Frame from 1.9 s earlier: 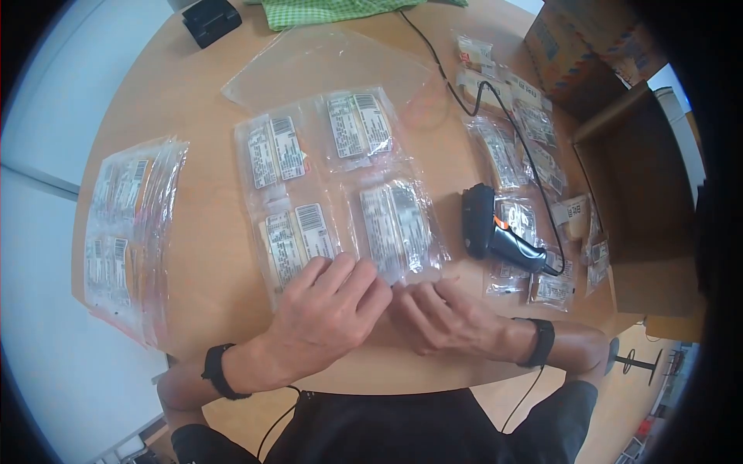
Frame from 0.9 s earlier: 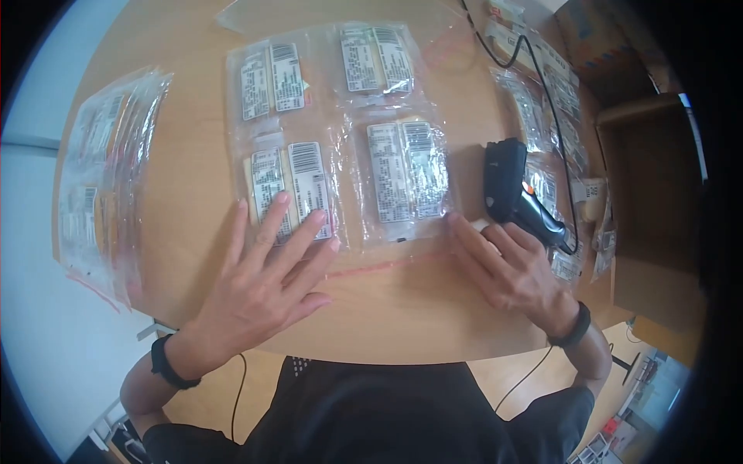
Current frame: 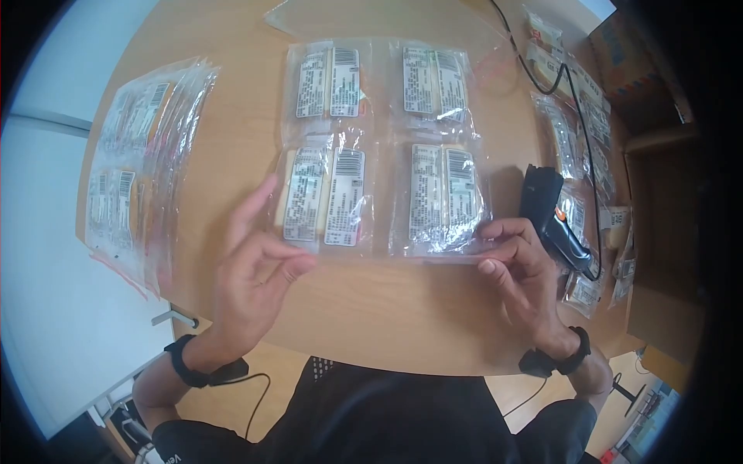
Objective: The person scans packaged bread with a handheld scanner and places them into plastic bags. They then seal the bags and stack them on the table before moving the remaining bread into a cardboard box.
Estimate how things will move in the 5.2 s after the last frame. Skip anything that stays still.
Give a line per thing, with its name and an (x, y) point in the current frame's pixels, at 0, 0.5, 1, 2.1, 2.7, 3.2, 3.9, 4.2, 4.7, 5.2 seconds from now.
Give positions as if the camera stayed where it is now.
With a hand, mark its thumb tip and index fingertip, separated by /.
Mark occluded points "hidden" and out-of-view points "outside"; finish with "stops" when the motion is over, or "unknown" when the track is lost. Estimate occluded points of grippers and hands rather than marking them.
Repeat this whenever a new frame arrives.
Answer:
clear zip bag of four bread packets: (383, 145) (377, 144) (367, 154) (96, 162) (120, 170) (129, 164) stops
clear zip bag with red seal: (389, 21) (389, 21) (389, 21) (389, 21) (389, 21) (392, 32) (405, 131) (445, 169) (474, 197) (474, 197)
wrapped bread slice: (597, 123) (597, 123) (597, 123) (597, 123) (597, 123) (597, 123) (597, 123) (597, 123) (631, 122) (550, 115)
left hand: (315, 262)/(304, 248) (288, 224)/(277, 216) (293, 235)/(324, 237) (61, 240)/(75, 233) (94, 244)/(105, 238) (225, 306)/(216, 269) (435, 224)/(448, 160) (416, 302)/(455, 239) (436, 299)/(469, 215) (545, 131)/(532, 100)
right hand: (477, 271)/(479, 260) (468, 247)/(474, 255) (450, 289)/(441, 278) outside (166, 64)/(172, 55) (472, 85)/(468, 79) (551, 275)/(549, 249) (620, 152)/(625, 145) (645, 130)/(645, 131) (619, 237)/(644, 182)

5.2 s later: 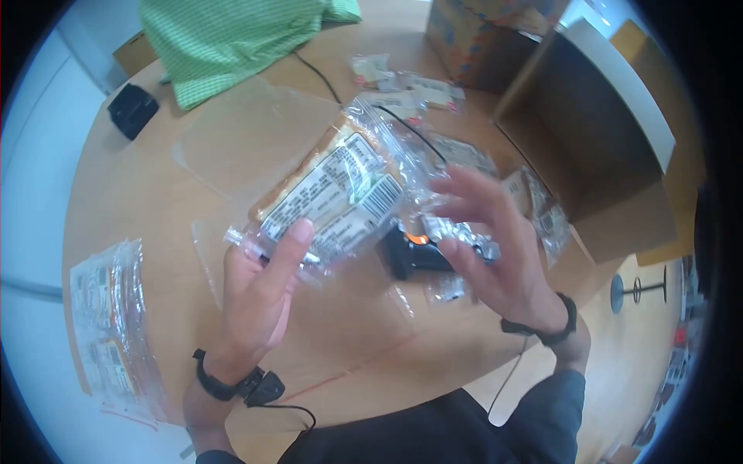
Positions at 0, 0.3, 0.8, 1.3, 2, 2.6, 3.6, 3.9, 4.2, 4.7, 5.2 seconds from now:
clear zip bag with red seal: (296, 296) (296, 296) (296, 296) (296, 296) (286, 288) (276, 288) (279, 271) (284, 272) (281, 277) stops
black handheld barcode scanner: (416, 253) (404, 242) (398, 197) (404, 212) (416, 219) (416, 219) (416, 219) (416, 219) (416, 219) (416, 219) (407, 214)
wrapped bread slice: (331, 191) (282, 182) (295, 181) (274, 207) (363, 382) (278, 329) (206, 250) stops
wrapped bread slice: (506, 267) (506, 267) (506, 267) (506, 267) (506, 267) (506, 267) (506, 267) (506, 267) (503, 279) (361, 330) (315, 229)
left hand: (305, 226)/(311, 192) (267, 200)/(274, 179) (279, 207)/(284, 180) (235, 223)/(256, 204) (315, 358)/(308, 341) (291, 355)/(283, 351) (339, 429)/(325, 380) (327, 415)/(325, 375) (342, 432)/(341, 391) (299, 313)/(340, 294) (302, 255)/(299, 222)
right hand: (444, 243)/(449, 176) (424, 271)/(398, 206) (411, 234)/(384, 160) (421, 241)/(402, 167) (412, 372)/(395, 356) (337, 368)/(307, 352) (288, 364)/(263, 342) (436, 355)/(433, 325) (495, 311)/(504, 285) (416, 364)/(407, 364) (433, 244)/(409, 194)

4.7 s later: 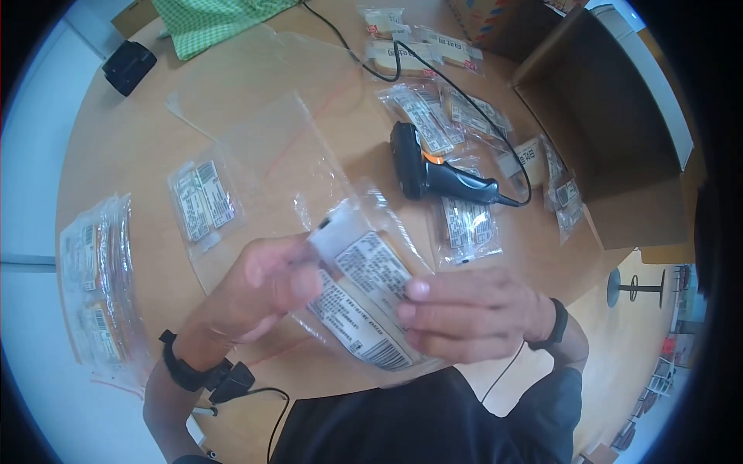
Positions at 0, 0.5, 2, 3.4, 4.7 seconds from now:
clear zip bag with red seal: (269, 215) (269, 215) (269, 215) (274, 225) (280, 229)
black handheld barcode scanner: (430, 173) (420, 165) (424, 195) (452, 194) (452, 194)
wrapped bread slice: (366, 290) (316, 172) (286, 215) (287, 194) (259, 142)
wrapped bread slice: (476, 116) (476, 116) (476, 116) (476, 116) (378, 186)
left hand: (294, 264)/(343, 246) (301, 198)/(300, 163) (263, 227)/(289, 207) (330, 380)/(310, 335) (304, 220)/(342, 192)
right hand: (428, 333)/(419, 333) (447, 200)/(425, 141) (448, 240)/(426, 159) (326, 318)/(311, 271) (422, 223)/(402, 197)

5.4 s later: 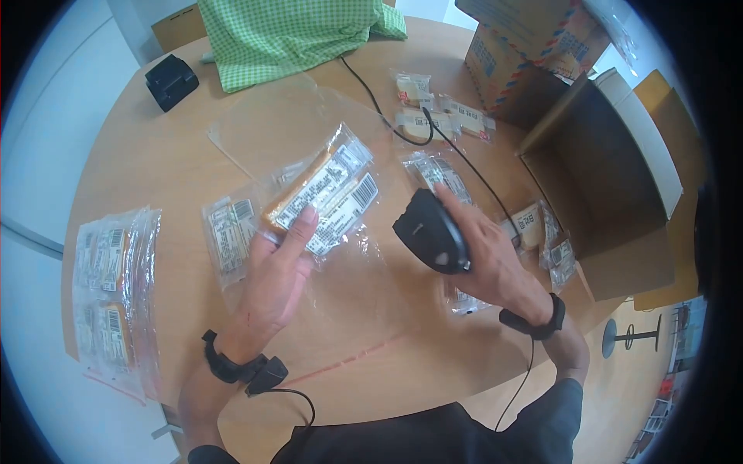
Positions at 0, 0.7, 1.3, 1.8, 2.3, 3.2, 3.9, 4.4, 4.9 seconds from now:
clear zip bag with red seal: (313, 273) (313, 273) (313, 273) (298, 270) (290, 272) (308, 262) (305, 268) stops
black handheld barcode scanner: (437, 232) (427, 228) (416, 242) (426, 247) (426, 247) (426, 247) (426, 247) (419, 242) (412, 237)
wrapped bread slice: (323, 195) (336, 201) (295, 292) (350, 394) (300, 337) (277, 303) (273, 321) stops
wrapped bread slice: (437, 176) (437, 176) (437, 176) (437, 176) (437, 176) (437, 176) (439, 183) (410, 223) (324, 187)
left hand: (310, 206)/(320, 181) (312, 215)/(323, 189) (290, 318)/(298, 290) (302, 352)/(296, 335) (293, 352)/(293, 341) (300, 361)/(314, 323) (327, 352)/(330, 307) (385, 249)/(379, 204) (309, 189)/(313, 177)
right hand: (450, 262)/(438, 186) (439, 269)/(427, 178) (427, 322)/(410, 250) (404, 404)/(385, 402) (359, 363)/(330, 338) (477, 323)/(464, 295) (440, 199)/(460, 175) (444, 241)/(437, 220) (434, 268)/(416, 203)

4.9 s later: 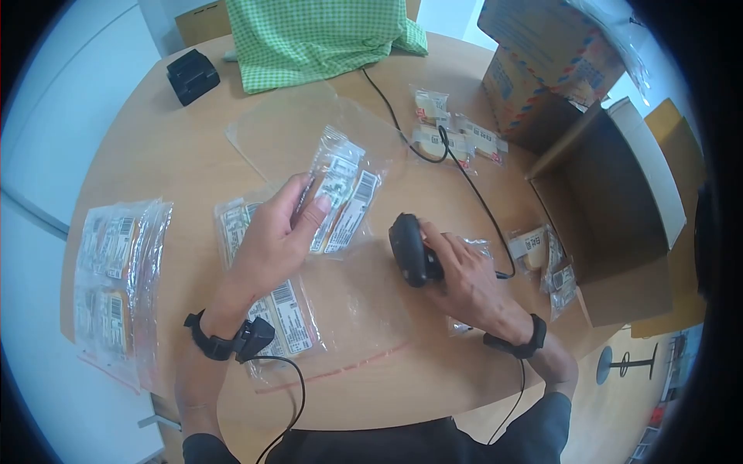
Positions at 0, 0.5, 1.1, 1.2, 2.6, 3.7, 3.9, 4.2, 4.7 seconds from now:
clear zip bag with red seal: (316, 278) (316, 278) (316, 278) (316, 278) (303, 271) (301, 272) (299, 267) (297, 266) (291, 272)
black handheld barcode scanner: (420, 253) (426, 240) (434, 239) (431, 240) (416, 241) stops
wrapped bread slice: (236, 230) (236, 230) (236, 230) (236, 230) (236, 230) (248, 241) (247, 238) stops
wrapped bread slice: (324, 202) (324, 202) (324, 202) (324, 202) (324, 202) (325, 205) (326, 206) (327, 204) (334, 217)
wrapped bread slice: (282, 319) (282, 319) (282, 319) (282, 319) (282, 319) (267, 318) (258, 316) (249, 317) (234, 313)
wrapped bread slice: (340, 197) (352, 209) (333, 213) (336, 235) (358, 298) (356, 292) (348, 294) (346, 293) (330, 310)
left hand: (326, 199)/(329, 187) (342, 217)/(338, 197) (314, 206)/(318, 194) (321, 230)/(323, 216) (327, 361)/(331, 345) (298, 380)/(290, 363) (266, 364)/(255, 360) (252, 351)/(242, 356) (224, 353)/(251, 344)
right hand: (439, 285)/(427, 220) (441, 279)/(425, 197) (443, 267)/(444, 205) (443, 269)/(441, 212) (384, 361)/(374, 350) (409, 325)/(413, 320) (405, 321)/(409, 323) (395, 318)/(401, 317) (376, 342)/(374, 340)

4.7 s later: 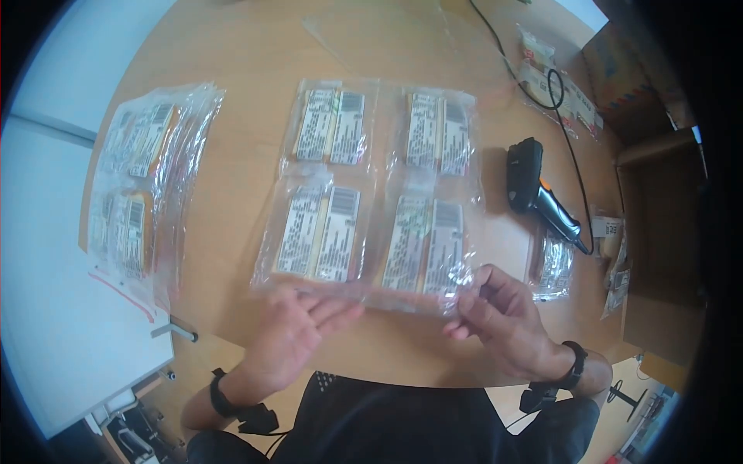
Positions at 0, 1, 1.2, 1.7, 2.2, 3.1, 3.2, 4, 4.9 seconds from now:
clear zip bag with red seal: (377, 186) (196, 155) (131, 181) (145, 177) (135, 173) stops
clear zip bag with red seal: (401, 46) (401, 46) (401, 46) (401, 46) (422, 75) (474, 183) (482, 199) stops
black handheld barcode scanner: (535, 189) (535, 189) (535, 189) (535, 189) (535, 189) (573, 203) (570, 188) (597, 163) (597, 163)
wrapped bread slice: (330, 126) (128, 65) (96, 128) (117, 133) hidden hidden hidden hidden hidden
wrapped bread slice: (438, 132) (261, 55) (154, 112) (161, 123) hidden hidden hidden hidden hidden
wrapped bread slice: (318, 232) (65, 218) (65, 228) (96, 215) hidden hidden hidden hidden hidden
wrapped bread slice: (425, 244) (160, 253) (113, 244) (141, 232) hidden hidden hidden hidden hidden
wrapped bread slice: (554, 262) (554, 262) (554, 262) (554, 262) (554, 262) (554, 262) (554, 262) (515, 264) (562, 225)
left hand: (270, 278)/(306, 269) (84, 269)/(96, 263) (71, 254)/(82, 255) (95, 260)/(97, 252) (212, 268)/(216, 219) (426, 295)/(443, 271) (426, 296)/(445, 270) (490, 291)/(506, 241) (556, 223)/(547, 193)
right hand: (468, 294)/(461, 291) outside (157, 66)/(164, 68) (196, 68)/(201, 59) (431, 181)/(435, 171) (552, 239)/(568, 199) (555, 221)/(565, 186) (558, 273)/(567, 240) (600, 229)/(604, 188)

